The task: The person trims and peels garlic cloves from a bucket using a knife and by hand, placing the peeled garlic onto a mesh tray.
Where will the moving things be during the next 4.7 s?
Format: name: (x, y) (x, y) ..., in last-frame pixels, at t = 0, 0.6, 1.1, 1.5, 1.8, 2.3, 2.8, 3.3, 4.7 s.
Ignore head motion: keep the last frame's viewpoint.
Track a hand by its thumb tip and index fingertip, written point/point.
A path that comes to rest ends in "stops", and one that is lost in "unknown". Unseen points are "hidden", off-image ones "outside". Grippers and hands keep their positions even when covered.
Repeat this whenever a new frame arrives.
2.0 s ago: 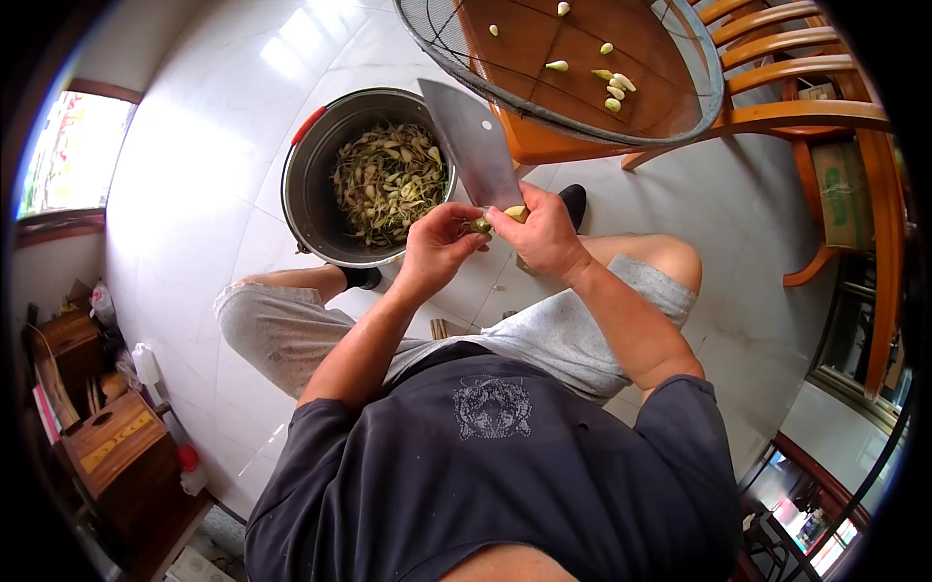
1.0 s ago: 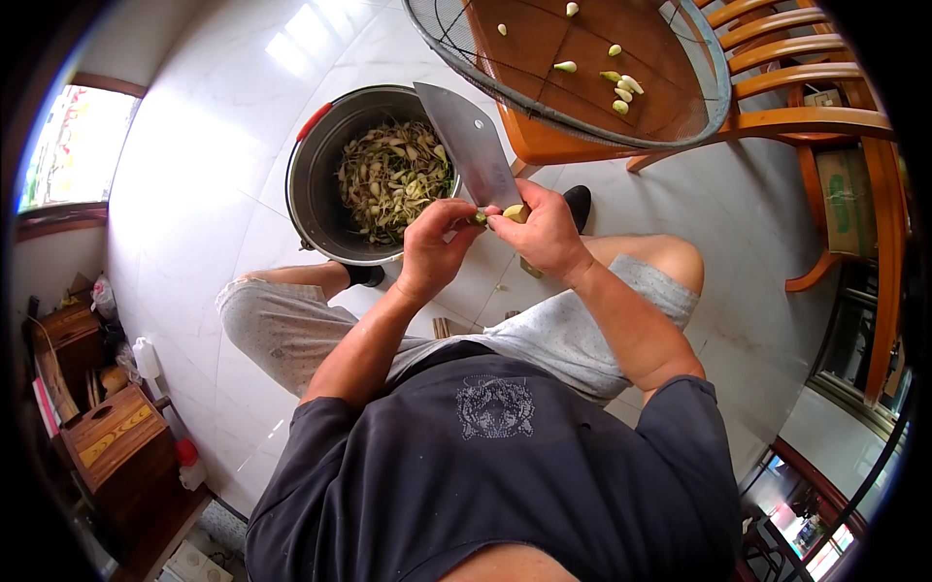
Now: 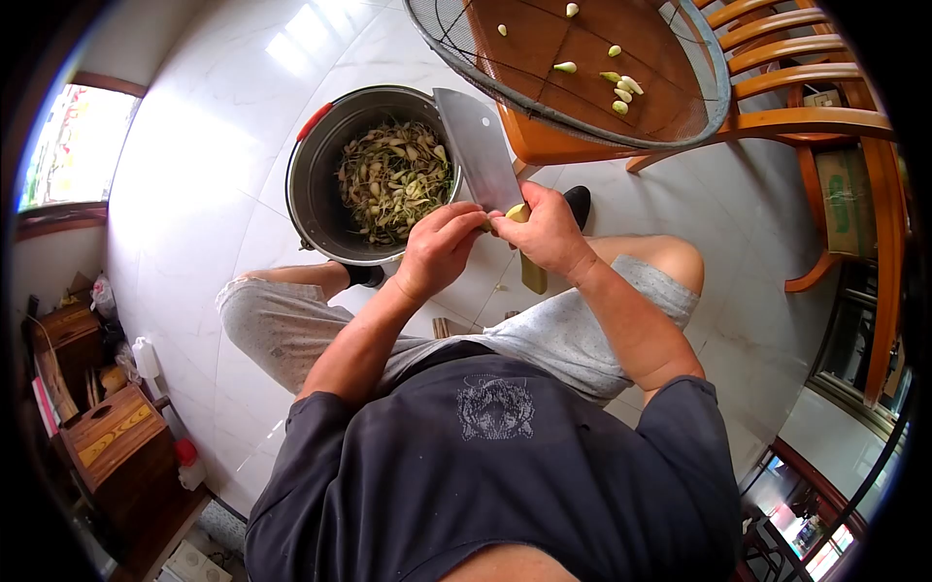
steel cleaver with yellowish handle: (485, 160) (494, 153) (494, 149) (479, 151) (484, 148) (471, 151) (476, 151) (479, 150) (466, 152)
green garlic clove: (485, 226) (485, 221) (456, 202) (474, 211) (473, 213) stops
left hand: (480, 229)/(483, 216) (485, 232)/(482, 213) (448, 204)/(458, 188) (466, 216)/(472, 203) (465, 217)/(471, 206) (466, 221)/(469, 210) (467, 224)/(474, 212) (468, 226)/(474, 213) (476, 229)/(470, 213)
right hand: (495, 217)/(499, 208) (495, 213)/(505, 206) (499, 206)/(517, 206) (488, 212)/(505, 208) (487, 210)/(500, 199) (487, 211)/(492, 201) (489, 212)/(499, 203) (489, 208)/(505, 206) (486, 210)/(488, 191)

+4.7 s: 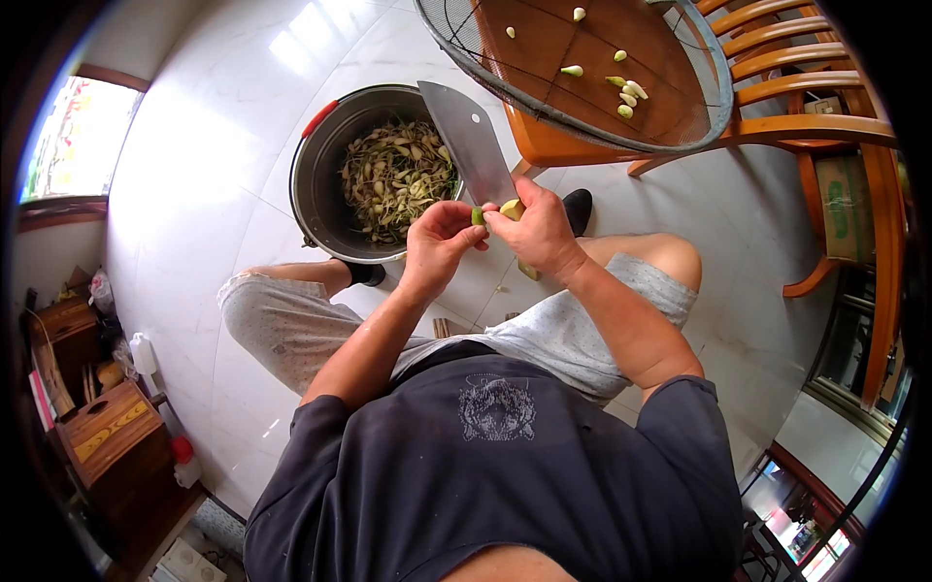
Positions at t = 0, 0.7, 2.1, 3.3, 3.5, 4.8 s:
steel cleaver with yellowish handle: (473, 151) (476, 154) (463, 161) (438, 174) (436, 197) (438, 216)
green garlic clove: (478, 217) (479, 220) (479, 220) (446, 201) hidden hidden
left hand: (481, 228)/(476, 212) (489, 227)/(487, 208) (483, 233)/(483, 211) (436, 204)/(442, 199) (440, 204)/(445, 200) (444, 207)/(450, 202)
right hand: (492, 209)/(494, 191) (494, 211)/(502, 198) (489, 213)/(490, 192) (496, 219)/(489, 201) (493, 232)/(484, 205) (500, 232)/(488, 209)

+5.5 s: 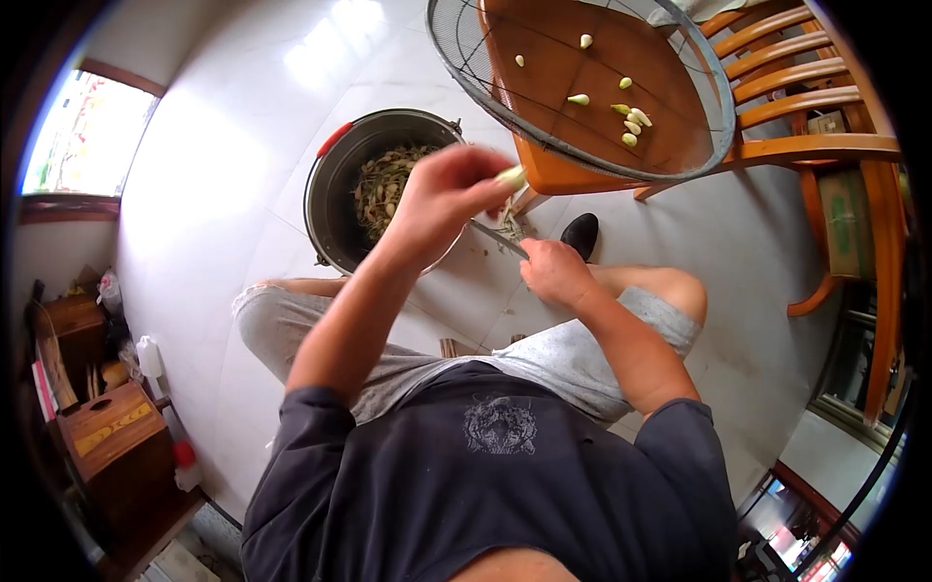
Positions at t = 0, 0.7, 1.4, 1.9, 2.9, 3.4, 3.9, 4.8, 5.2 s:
steel cleaver with yellowish handle: (491, 234) (500, 227) (485, 218) (439, 209) (452, 230) (518, 213) (497, 199) (469, 219) (467, 223)
green garlic clove: (510, 178) (556, 50) stops
pale green garlic clove: hidden hidden hidden (440, 195) (462, 214) (474, 225) (460, 208) hidden hidden
left hand: (511, 178)/(514, 171) (386, 163)/(384, 172) (388, 176)/(385, 167) (435, 203)/(438, 195) (467, 236)/(472, 222) (473, 233)/(476, 219) (458, 215)/(459, 201) (469, 223)/(469, 220) (476, 226)/(473, 219)
right hand: (527, 263)/(529, 259) (538, 268)/(535, 256) (509, 252)/(519, 241) (504, 238)/(500, 227) (518, 248)/(516, 241) (552, 247)/(547, 234) (538, 239)/(534, 225) (528, 250)/(516, 229) (526, 256)/(519, 231)

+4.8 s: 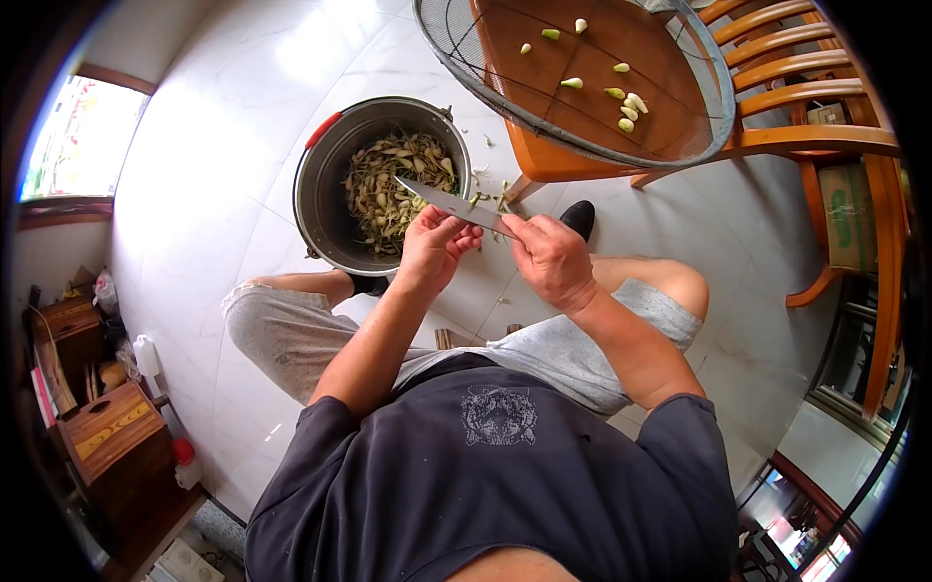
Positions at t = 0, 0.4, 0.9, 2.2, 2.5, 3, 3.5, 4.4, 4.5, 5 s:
steel cleaver with yellowish handle: (459, 208) (457, 212) (523, 215) (483, 240) (463, 246) (457, 246) (454, 202) (445, 231) stops
pale green garlic clove: hidden hidden (475, 219) (563, 71) stops
left hand: (460, 212)/(460, 209) (467, 215)/(464, 207) (472, 222)/(471, 210) (374, 181)/(375, 183) (381, 180)/(379, 176) (380, 181)/(370, 178) (382, 175)/(380, 177) (460, 220)/(468, 216) (461, 220)/(467, 213) (467, 232)/(469, 219)
right hand: (520, 239)/(508, 218) (519, 246)/(511, 220) (555, 249)/(556, 242) (530, 262)/(522, 252) (510, 260)/(503, 251) (508, 262)/(500, 249) (501, 235)/(494, 220) (507, 245)/(499, 226) stops

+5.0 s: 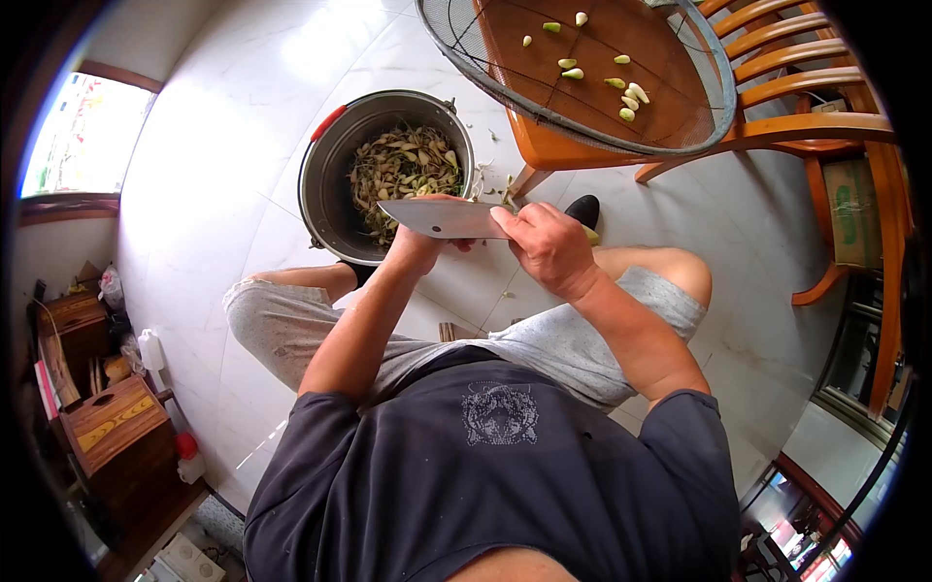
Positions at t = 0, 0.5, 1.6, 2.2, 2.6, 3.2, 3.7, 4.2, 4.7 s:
steel cleaver with yellowish handle: (449, 220) (505, 180) (466, 191) (517, 213) (506, 217) (490, 242) (484, 252) (498, 269) (490, 264)
plump pale garlic clove: hidden (465, 196) (464, 204) (482, 171) (562, 89) (612, 88) stops
left hand: (469, 219)/(471, 207) (463, 194)/(472, 182) (464, 202)/(460, 199) (483, 175)/(480, 157) (531, 66)/(520, 57) (497, 225)/(496, 221) (494, 241)/(495, 238) (404, 136)/(405, 134) (399, 152)/(400, 149)
right hand: (512, 232)/(501, 211) (551, 219)/(543, 205) (525, 228)/(515, 208) (551, 236)/(548, 230) (542, 241)/(536, 230) (543, 252)/(528, 240) (533, 256)/(521, 249) (546, 269)/(536, 268) (535, 260)/(532, 267)

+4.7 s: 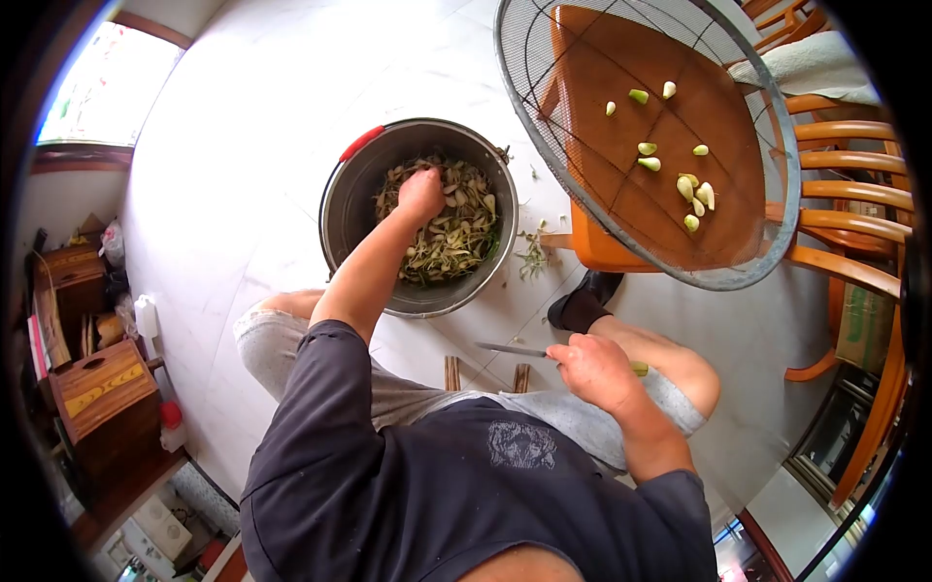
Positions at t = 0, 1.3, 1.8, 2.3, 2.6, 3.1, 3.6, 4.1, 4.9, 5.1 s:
steel cleaver with yellowish handle: (518, 351) (481, 322) (485, 326) (491, 335) (489, 334) (502, 325) (562, 255) (522, 294) (570, 300) (552, 308)
whitish garlic clove: hidden hidden (520, 286) (523, 283) (521, 284) (524, 289) (526, 294) (510, 295) (518, 294) (608, 283)
left hand: (436, 187)/(437, 181) (494, 299)/(493, 278) (507, 299)/(510, 276) (505, 292)/(514, 275) (500, 295)/(508, 278) (517, 299)/(524, 290) (523, 297)/(530, 279) (515, 296)/(511, 279) (514, 302)/(514, 284) (603, 294)/(598, 272)
right hand: (563, 358)/(558, 361) (548, 343)/(538, 327) (548, 344)/(543, 325) (553, 350)/(550, 332) (554, 355)/(551, 341) (565, 348)/(565, 332) (599, 324)/(595, 308) (573, 341)/(570, 321) (600, 340)/(596, 334) (586, 338)/(583, 333)

